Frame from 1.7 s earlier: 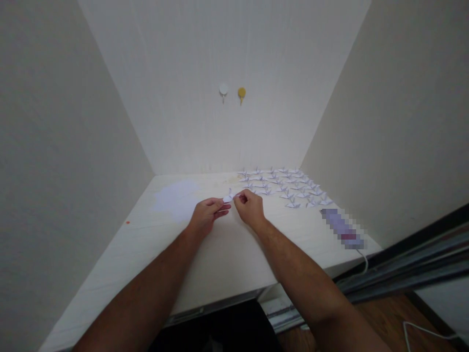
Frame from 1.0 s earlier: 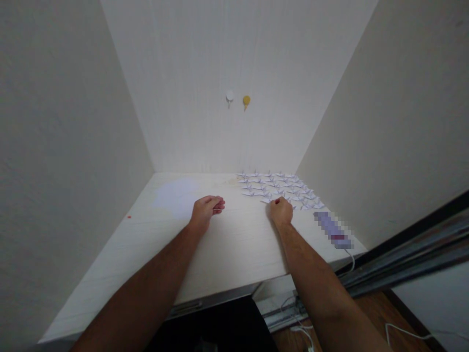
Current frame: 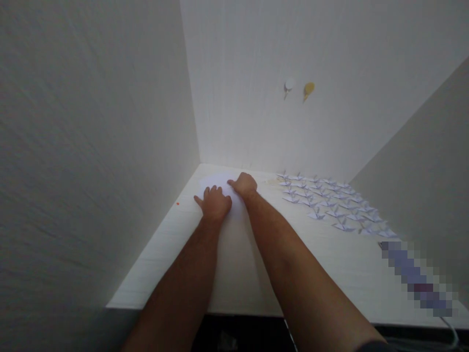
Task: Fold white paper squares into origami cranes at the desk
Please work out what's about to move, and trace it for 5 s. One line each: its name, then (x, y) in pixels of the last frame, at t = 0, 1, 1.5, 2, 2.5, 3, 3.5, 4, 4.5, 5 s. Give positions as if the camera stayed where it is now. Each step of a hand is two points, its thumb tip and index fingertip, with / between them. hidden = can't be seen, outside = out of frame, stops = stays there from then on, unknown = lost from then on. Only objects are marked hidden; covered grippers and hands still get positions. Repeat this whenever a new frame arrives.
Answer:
white paper square: (221, 188) (276, 204) (265, 205) (273, 204) (272, 211) (278, 212) (277, 212) (278, 213) (277, 214) (276, 223)
left hand: (228, 196)/(225, 189) (244, 181)/(245, 188) (251, 197)/(246, 200) (244, 193)/(252, 196) (261, 204)/(257, 203) (270, 209)/(265, 206) (270, 209)/(264, 207) (271, 209)/(265, 208) (268, 208)/(264, 208) (268, 211)/(265, 213)
right hand: (229, 182)/(239, 181) (281, 200)/(283, 201) (284, 202)/(281, 203) (285, 204)/(286, 206) (285, 207)/(283, 205) (274, 210)/(276, 205) (271, 212)/(274, 206) (271, 212)/(274, 206) (271, 212)/(273, 207) (277, 205)/(276, 210)

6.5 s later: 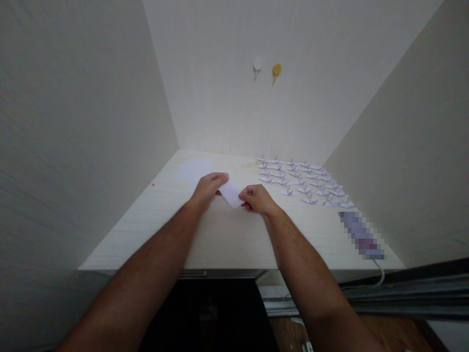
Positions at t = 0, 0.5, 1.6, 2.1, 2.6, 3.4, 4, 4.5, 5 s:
left hand: (227, 179)/(227, 180) (230, 184)/(226, 185) (238, 193)/(236, 191) (238, 192)/(236, 193) (235, 191)/(234, 193) (234, 183)/(232, 186) (230, 181)/(229, 182) (233, 184)/(237, 186) (232, 183)/(232, 182)
right hand: (240, 196)/(241, 199) (239, 197)/(236, 195) (242, 192)/(244, 193) (242, 194)/(243, 195) (239, 192)/(242, 196) (242, 183)/(245, 188) (241, 185)/(242, 189) (241, 188)/(242, 189) (238, 188)/(240, 187)

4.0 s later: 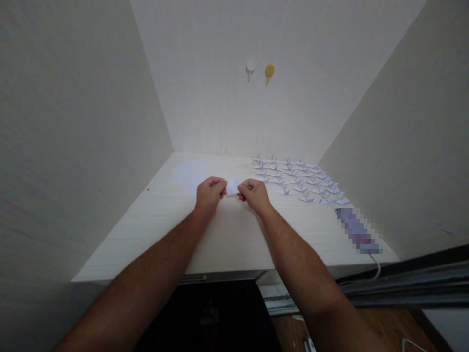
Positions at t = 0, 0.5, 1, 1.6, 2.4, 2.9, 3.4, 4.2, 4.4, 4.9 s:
white paper square: (232, 188) (232, 193) (229, 192) (236, 196) (229, 200) (227, 200) (229, 202) (228, 201) (228, 200) (230, 205)
left hand: (227, 184)/(225, 185) (230, 187)/(234, 189) (228, 186)/(228, 184) (231, 192)/(232, 194) (229, 193)/(228, 195) (229, 193)/(228, 193) (233, 195)/(231, 196) (231, 194)/(227, 196) (230, 194)/(226, 196) (233, 196)/(230, 199)
right hand: (238, 188)/(239, 191) (237, 191)/(239, 191) (235, 191)/(237, 189) (241, 190)/(241, 192) (237, 193)/(232, 190) (239, 196)/(234, 194) (242, 197)/(235, 195) (238, 194)/(240, 197) stops

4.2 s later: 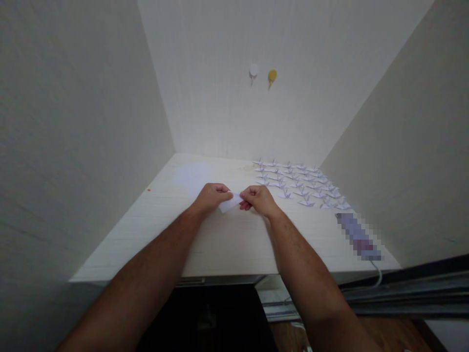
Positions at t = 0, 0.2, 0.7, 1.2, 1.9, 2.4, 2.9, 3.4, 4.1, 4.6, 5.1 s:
white paper square: (230, 202) (230, 202) (231, 207) (233, 197) (239, 199) (238, 200) (233, 201) (234, 201) (234, 203) (233, 202) (233, 190)
left hand: (233, 195)/(229, 197) (232, 196)/(228, 197) (235, 197)/(232, 201) (230, 189)/(234, 188) (235, 198)/(234, 199) (232, 198)/(232, 200) (231, 194)/(228, 196) (234, 193)/(229, 197) (236, 196)/(233, 198) (233, 195)/(231, 198) (232, 187)/(231, 186)
right hand: (240, 195)/(241, 198) (241, 197)/(242, 200) (241, 197)/(241, 202) (242, 197)/(243, 198) (242, 194)/(244, 201) (241, 195)/(241, 200) (240, 197)/(238, 195) (243, 198)/(239, 196) (240, 197)/(242, 202) (237, 198)/(241, 202) (237, 189)/(238, 187)

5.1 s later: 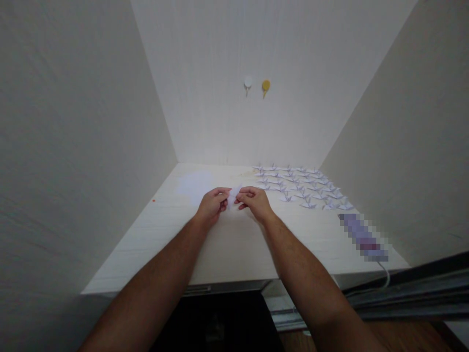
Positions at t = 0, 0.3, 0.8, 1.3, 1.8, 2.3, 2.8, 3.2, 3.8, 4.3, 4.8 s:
left hand: (232, 194)/(232, 193) (239, 199)/(241, 196) (239, 200)/(241, 197) (236, 197)/(238, 195) (234, 194)/(233, 193) (232, 194)/(230, 193) (232, 195)/(228, 188) (233, 195)/(228, 186) (234, 195)/(230, 188) (236, 194)/(232, 194) (233, 191)/(230, 193)
right hand: (237, 196)/(238, 194) (237, 196)/(239, 194) (238, 196)/(239, 194) (242, 195)/(242, 193) (237, 199)/(237, 198) (231, 204)/(233, 201) (237, 196)/(240, 197) (241, 191)/(243, 193) (241, 192)/(243, 189) (242, 195)/(243, 196) (238, 200)/(241, 201)

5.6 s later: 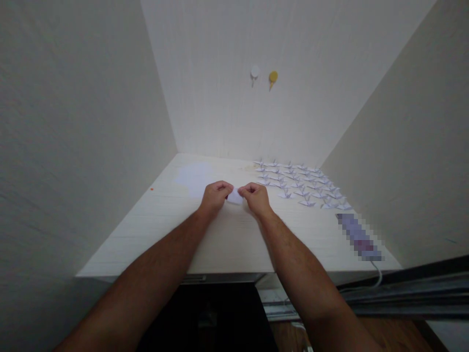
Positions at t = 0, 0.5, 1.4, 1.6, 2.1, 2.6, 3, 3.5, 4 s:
left hand: (234, 188)/(233, 191) (234, 189)/(229, 193) (236, 193)/(233, 186) (235, 191)/(233, 191) (233, 191)/(234, 192) (236, 197)/(234, 196) (235, 207)/(237, 201) stops
right hand: (239, 190)/(240, 193) (235, 192)/(239, 194) (240, 190)/(241, 190) (240, 188)/(242, 190) (237, 194)/(238, 190) (239, 201)/(239, 199) (242, 198)/(244, 195) stops

